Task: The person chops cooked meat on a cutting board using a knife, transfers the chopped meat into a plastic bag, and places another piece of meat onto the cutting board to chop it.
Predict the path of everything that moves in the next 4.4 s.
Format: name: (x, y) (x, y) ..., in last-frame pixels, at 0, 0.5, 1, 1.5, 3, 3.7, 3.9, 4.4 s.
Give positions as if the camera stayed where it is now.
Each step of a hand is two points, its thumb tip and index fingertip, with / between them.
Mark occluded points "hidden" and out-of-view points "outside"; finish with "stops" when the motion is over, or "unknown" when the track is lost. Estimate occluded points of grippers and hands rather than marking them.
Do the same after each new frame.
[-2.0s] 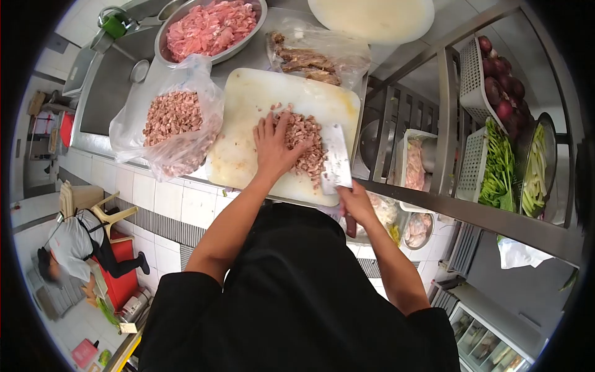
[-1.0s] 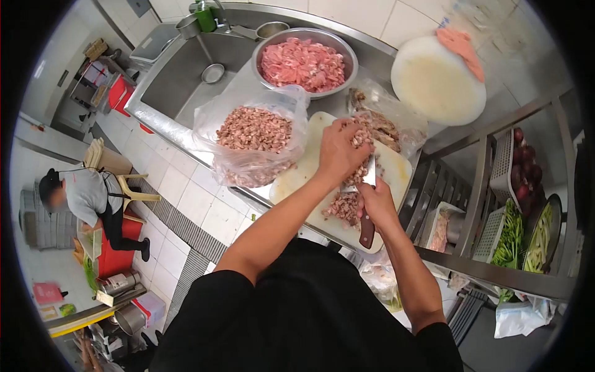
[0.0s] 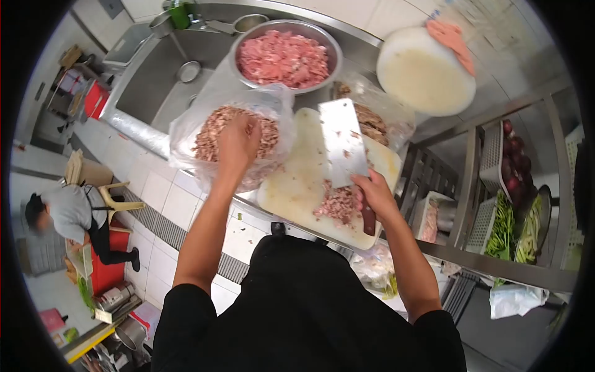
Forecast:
steel cleaver with wooden handle: (348, 156) (378, 167) (386, 192) (370, 235) (273, 139) (281, 164) (348, 177) (374, 217)
second pile of chopped meat: (339, 203) (339, 203) (344, 206) (342, 204) (241, 137) hidden hidden hidden
left hand: (257, 124)/(255, 122) (326, 170)/(322, 157) (344, 200)/(347, 192) (344, 207)/(340, 174) (229, 131)/(218, 124) (218, 112)/(212, 106) (253, 97)/(255, 92) (370, 106)/(369, 101)
right hand: (351, 176)/(348, 178) (382, 187)/(385, 183) (392, 221)/(394, 210) (367, 248)/(365, 250) (277, 145)/(281, 149) (299, 176)/(302, 188) (353, 211)/(354, 196) (378, 242)/(381, 232)

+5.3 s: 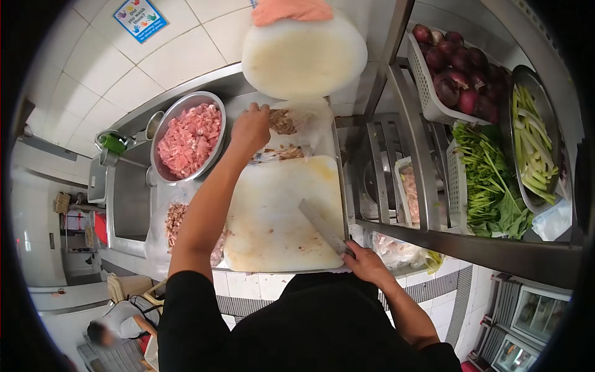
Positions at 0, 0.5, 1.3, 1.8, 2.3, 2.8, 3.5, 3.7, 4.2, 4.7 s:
steel cleaver with wooden handle: (325, 230) (336, 220) (334, 219) (331, 217) (331, 213) (331, 211) (333, 220) (349, 246) (387, 298) (391, 327)
clear plastic wrapper bag: (296, 128) (296, 128) (296, 128) (296, 128) (296, 128) (283, 127) (279, 145) (297, 141) (302, 123) (335, 220)
large thick piece of cooked meat: (279, 122) (269, 191) (270, 200) stops
small oblong piece of cooked meat: (243, 133) (243, 133) (251, 140) (233, 127) (286, 150) (269, 171) (246, 200) stops
small chunk of cooked meat: (289, 153) (289, 153) (289, 153) (289, 153) (297, 151) (298, 147) (247, 195) stops
left hand: (259, 124)/(262, 112) (264, 226)/(253, 205) (244, 134)/(244, 130) (230, 130)/(230, 122) (287, 151)/(286, 142) (296, 147)/(288, 137) (246, 146)/(227, 138) (272, 116)/(264, 115) (294, 134)/(295, 122) (361, 253)/(372, 243)
right hand: (344, 254)/(345, 241) (350, 248)/(353, 237) (347, 246)/(350, 235) (346, 243)/(350, 232) (346, 239)/(349, 230) (345, 238)/(347, 227) (345, 250)/(351, 239) (353, 276)/(359, 267) (377, 314)/(378, 312) (384, 333)/(383, 334)

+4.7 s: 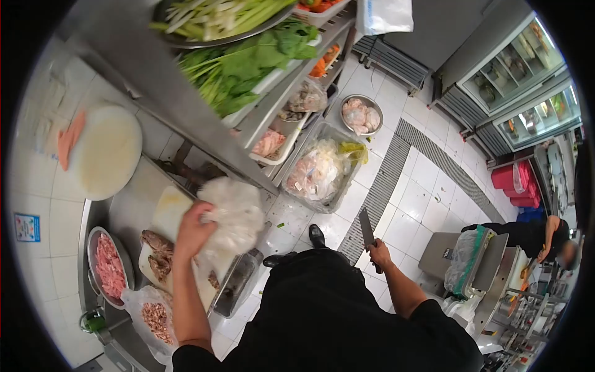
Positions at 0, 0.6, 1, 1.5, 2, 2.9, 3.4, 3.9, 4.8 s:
steel cleaver with wooden handle: (368, 232) (379, 218) (361, 213) (327, 215) (252, 233) (203, 222) (158, 249) (195, 248) (214, 206)
clear plastic wrapper bag: (231, 216) (315, 165) stops
large thick piece of cooked meat: (160, 245) (160, 245) (160, 245) (160, 245) (163, 250) (168, 241) (183, 237) (176, 233) (172, 227)
small oblong piece of cooked meat: (159, 267) (159, 267) (159, 267) (150, 264) (128, 262) stops
long narrow piece of cooked meat: hidden hidden hidden hidden hidden hidden (197, 260) (178, 264) (156, 261)
left hand: (212, 222)/(211, 209) (323, 195)/(319, 187) (249, 241)/(245, 234) (162, 264)/(143, 260) (188, 263)/(175, 260) (190, 260)/(175, 253) (199, 273)/(186, 269) (180, 277)/(174, 279) (190, 229)/(169, 224)
right hand: (369, 243)/(371, 244) (381, 227)/(382, 228) (366, 220)/(367, 220) (338, 226)/(341, 226) (269, 249)/(274, 244) (223, 228)/(227, 221) (179, 252)/(181, 243) (215, 245)/(217, 237) (232, 217)/(242, 213)

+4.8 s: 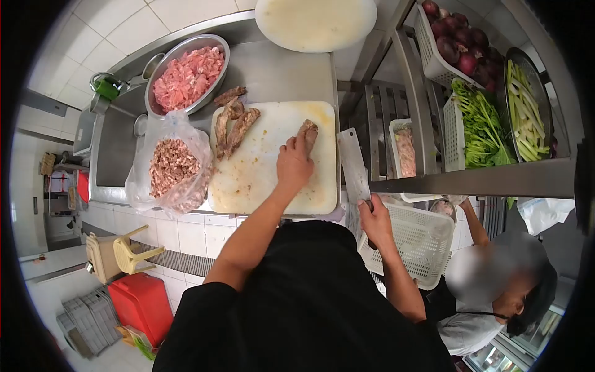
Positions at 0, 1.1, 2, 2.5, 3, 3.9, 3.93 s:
steel cleaver with wooden handle: (356, 174) (330, 181) (323, 178) (316, 172) (313, 170) (319, 178) (318, 177)
large thick piece of cooked meat: (306, 138) (272, 170) (273, 169) (277, 180) (284, 182) (291, 179) (291, 179)
left hand: (310, 155)/(301, 129) (260, 169)/(256, 153) (260, 169)/(255, 153) (265, 187)/(267, 171) (289, 193)/(282, 175) (285, 182)/(287, 166) (285, 181)/(288, 166)
right hand: (359, 199)/(365, 204) (333, 208)/(343, 200) (335, 203)/(341, 196) (330, 199)/(336, 191) (329, 197)/(336, 191) (335, 202)/(343, 200) (335, 201)/(343, 199)

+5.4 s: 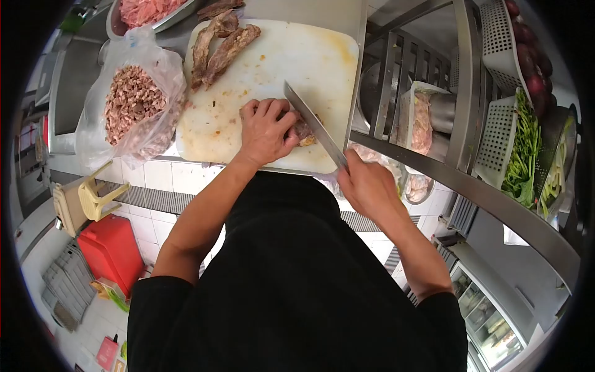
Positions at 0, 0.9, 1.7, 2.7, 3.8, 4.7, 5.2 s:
steel cleaver with wooden handle: (317, 128) (305, 114) (299, 114) (290, 109) (286, 104) (283, 103) (297, 122)
left hand: (292, 128)/(294, 115) (292, 127)/(293, 115) (289, 129)/(293, 114) (286, 131)/(287, 112) (279, 128)/(283, 112) (276, 127)/(280, 112) (276, 123)/(279, 108)
right hand: (345, 166)/(349, 158) (328, 149)/(335, 146) (322, 153)/(327, 150) (313, 146)/(318, 142) (311, 136)/(316, 132) (307, 137)/(313, 133) (320, 155)/(325, 150)

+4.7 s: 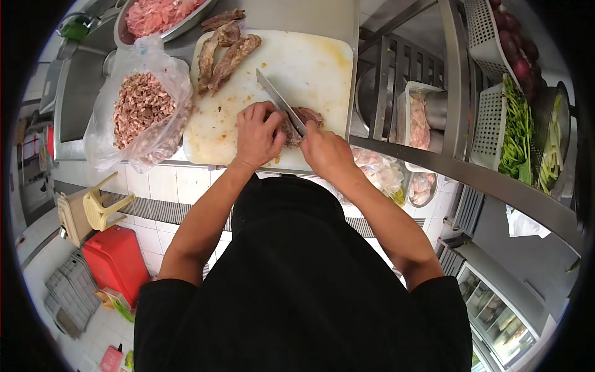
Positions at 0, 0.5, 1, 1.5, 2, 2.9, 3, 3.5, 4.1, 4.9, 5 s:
steel cleaver with wooden handle: (284, 106) (299, 123) (288, 110) (302, 134) (285, 112) (276, 109) (283, 113) (296, 133) (281, 113) (278, 123) (275, 120)
left hand: (279, 129)/(283, 114) (279, 125)/(281, 111) (277, 127)/(278, 112) (277, 124)/(277, 110) (274, 127)/(275, 113) (273, 126)/(274, 111) (271, 125)/(272, 111) (270, 123)/(271, 109) (270, 128)/(270, 113) (266, 120)/(263, 108) (262, 120)/(260, 107)
right hand: (309, 136)/(314, 133) (322, 152)/(326, 148) (311, 138)/(317, 137) (329, 167)/(333, 162) (312, 140)/(316, 135) (301, 140)/(305, 137) (306, 138)/(310, 135) (323, 165)/(326, 159) (304, 137)/(309, 132) (304, 155)/(307, 151) (305, 151)/(306, 146)

